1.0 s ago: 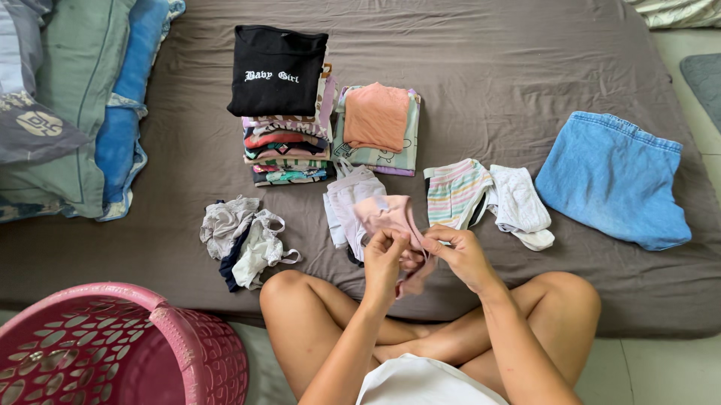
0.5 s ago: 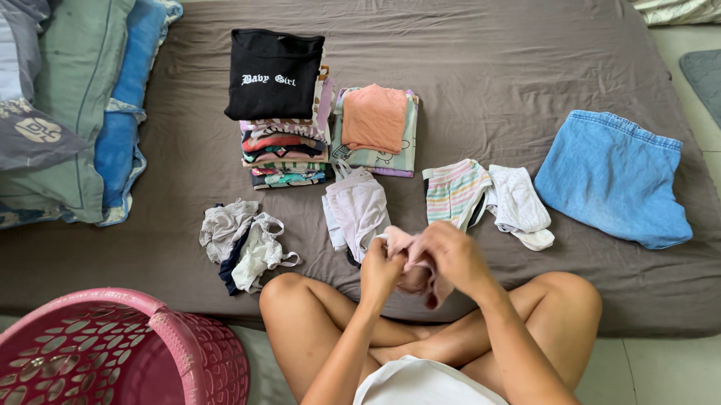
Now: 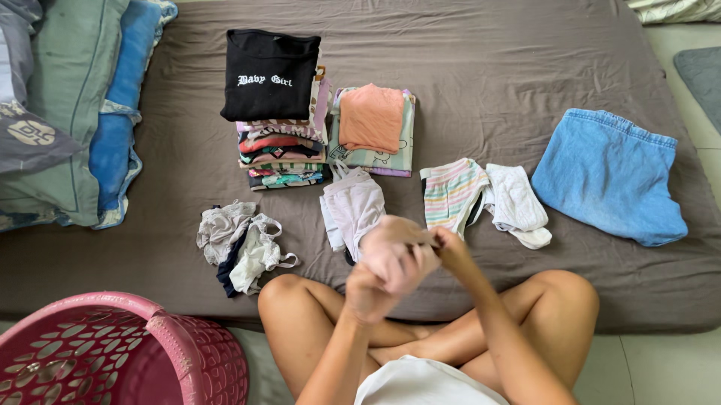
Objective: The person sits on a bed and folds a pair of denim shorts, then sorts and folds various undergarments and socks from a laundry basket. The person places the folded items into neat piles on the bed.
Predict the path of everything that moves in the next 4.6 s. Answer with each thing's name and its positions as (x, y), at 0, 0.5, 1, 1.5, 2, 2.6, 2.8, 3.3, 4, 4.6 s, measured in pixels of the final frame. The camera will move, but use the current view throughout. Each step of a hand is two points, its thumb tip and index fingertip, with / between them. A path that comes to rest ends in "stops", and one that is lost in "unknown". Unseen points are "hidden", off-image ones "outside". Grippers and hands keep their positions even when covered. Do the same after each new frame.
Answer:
pink underwear: (394, 247) (391, 275) (413, 212) (448, 274) (452, 177) (420, 249) (424, 250) (430, 254) stops
left hand: (378, 289)/(385, 286) (373, 277)/(371, 274) (363, 243)/(362, 235) (359, 240)/(358, 227) (372, 193)/(380, 174) (396, 224)/(387, 206) (392, 226)/(382, 206) (396, 208)/(391, 199) (378, 196)/(380, 195) (396, 205)/(398, 203)
right hand: (422, 251)/(421, 243) (433, 297)/(425, 291) (460, 244)/(465, 227) (566, 289)/(527, 283) (475, 261)/(485, 237) (440, 265)/(448, 247) (464, 258)/(471, 251) (467, 231)/(466, 229) (468, 229)/(475, 231) (470, 230)/(475, 231)

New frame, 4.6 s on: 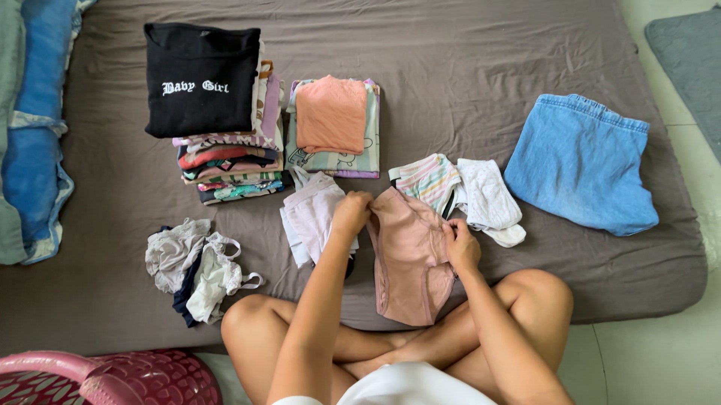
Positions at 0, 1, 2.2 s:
pink underwear: (410, 254) (414, 244) (376, 245)
left hand: (366, 207)/(367, 204) (394, 263)/(397, 246) (364, 240)/(365, 225)
right hand: (445, 225)/(450, 225) (457, 248)/(443, 240) (419, 272)/(391, 258)

